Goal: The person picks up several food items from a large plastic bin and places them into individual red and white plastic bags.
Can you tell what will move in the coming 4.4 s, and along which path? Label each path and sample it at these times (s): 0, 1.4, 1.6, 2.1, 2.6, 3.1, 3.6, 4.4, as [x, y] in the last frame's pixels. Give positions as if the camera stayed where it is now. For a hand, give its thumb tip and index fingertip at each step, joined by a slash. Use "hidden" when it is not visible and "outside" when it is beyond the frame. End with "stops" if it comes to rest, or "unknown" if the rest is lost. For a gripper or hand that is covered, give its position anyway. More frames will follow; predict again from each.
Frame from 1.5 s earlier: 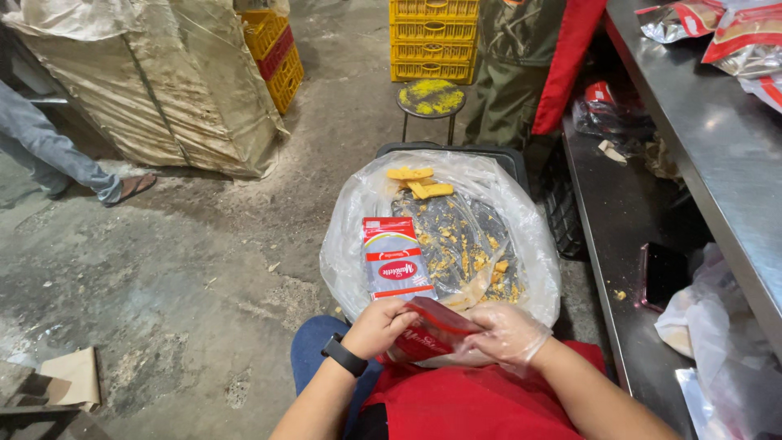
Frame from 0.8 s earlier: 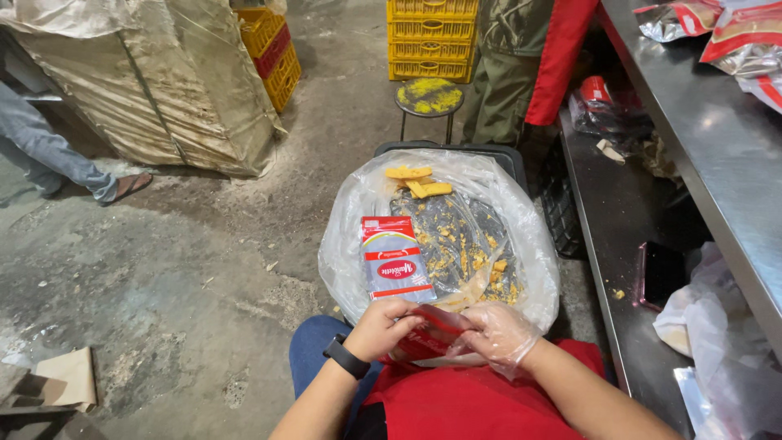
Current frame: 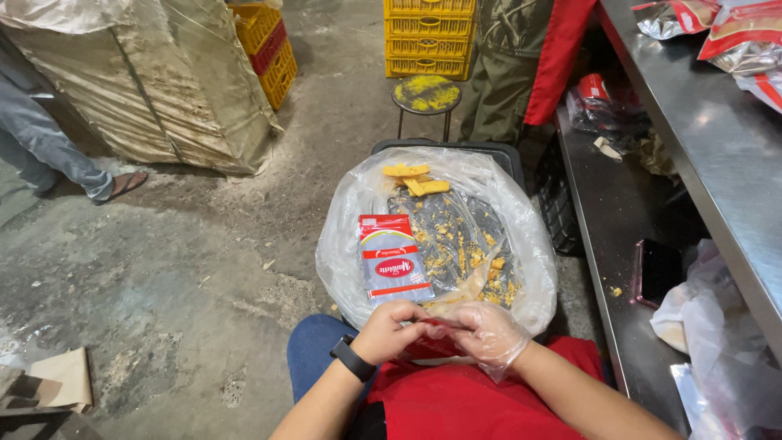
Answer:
filled red and white snack pouch: [434, 337] [413, 325] [409, 323] outside hidden hidden hidden hidden
empty red and white plastic pouch: [392, 258] [392, 258] [392, 258] [397, 253] [399, 270] [415, 279] [417, 290] [357, 242]
empty red and white plastic pouch: hidden hidden hidden hidden [393, 239] [393, 239] [393, 239] [414, 245]
left hand: [426, 327]/[428, 321] [387, 291]/[390, 293] [382, 284]/[384, 290] [411, 307]/[405, 279] [394, 299]/[383, 299] [424, 297]/[424, 300] [441, 322]/[436, 325] [358, 288]/[360, 289]
right hand: [455, 337]/[440, 326] [440, 343]/[445, 343] [441, 346]/[441, 347] [763, 137]/outside [501, 284]/[495, 271] [451, 312]/[443, 310] [447, 318]/[455, 327] [410, 285]/[408, 268]

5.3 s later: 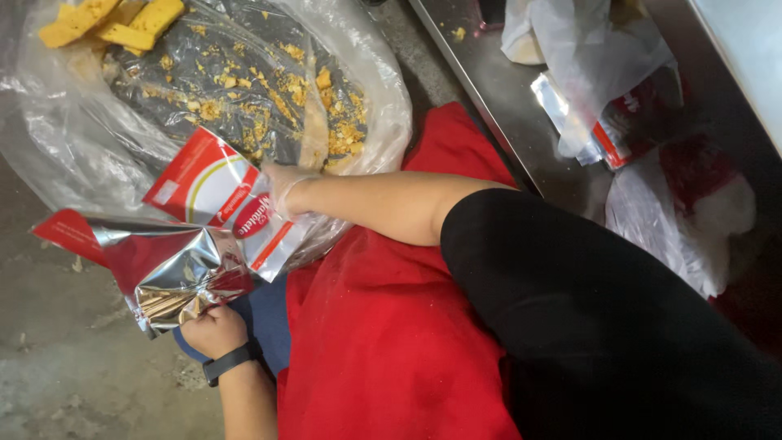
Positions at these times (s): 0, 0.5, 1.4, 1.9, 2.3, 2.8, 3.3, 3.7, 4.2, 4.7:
empty red and white plastic pouch: [159, 263] [186, 255] [166, 281] [209, 186] [274, 198] [276, 181] [312, 199] [303, 198] [301, 206] [308, 195]
empty red and white plastic pouch: [230, 202] [264, 218] [646, 120] [622, 156] stops
left hand: [208, 299]/[210, 292] [223, 290]/[225, 289] [195, 302]/[195, 305] [258, 227]/[235, 211] [319, 225]/[293, 207] [242, 223]/[191, 223] [249, 241]/[242, 252] [230, 248]/[227, 258] [227, 248]/[218, 248] [224, 240]/[232, 237]
right hand: [274, 209]/[264, 186] [274, 189]/[274, 177] [724, 59]/[730, 48] [383, 265]/[362, 255] [310, 272]/[323, 251] [322, 171]/[320, 172] [358, 177]/[348, 180] [363, 146]/[351, 140] [359, 152]/[342, 155] [367, 138]/[352, 147]

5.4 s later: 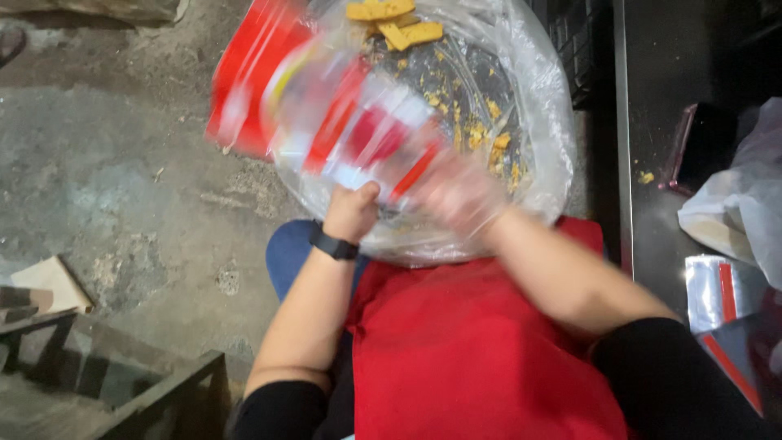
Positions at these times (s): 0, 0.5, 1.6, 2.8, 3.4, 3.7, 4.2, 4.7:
empty red and white plastic pouch: [328, 108] [251, 207] [267, 228] [263, 208] [274, 193] stops
yellow biscuit stick: [379, 9] [379, 9] [379, 9] hidden [399, 49] [408, 46] [427, 53] [416, 83]
yellow biscuit stick: [422, 33] [422, 33] [422, 33] [425, 96] [432, 106] [432, 106] [432, 106] [426, 108]
yellow biscuit stick: [393, 35] [393, 35] [393, 35] [419, 80] [422, 90] [422, 90] [422, 90] [413, 97]
large clear plastic liner bag: [425, 116] [425, 116] [428, 100] [428, 111] stops
left hand: [375, 183]/[372, 140] [300, 220]/[299, 211] [326, 245]/[325, 241] [325, 225]/[320, 217] [331, 209]/[325, 204] stops
right hand: [460, 146]/[413, 133] [407, 160]/[403, 141] [413, 77]/[407, 52] [451, 90]/[448, 72] [425, 46]/[427, 48] [420, 60]/[424, 45] [447, 65]/[452, 53] [430, 94]/[429, 80]

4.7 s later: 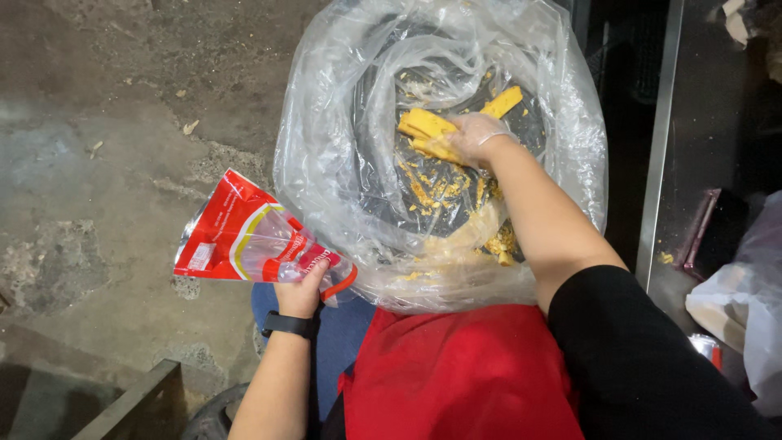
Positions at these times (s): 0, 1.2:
yellow biscuit stick: [433, 125] [443, 153]
yellow biscuit stick: [437, 149] [482, 206]
yellow biscuit stick: [425, 136] [461, 218]
right hand: [446, 139]/[446, 118] [491, 222]/[477, 182]

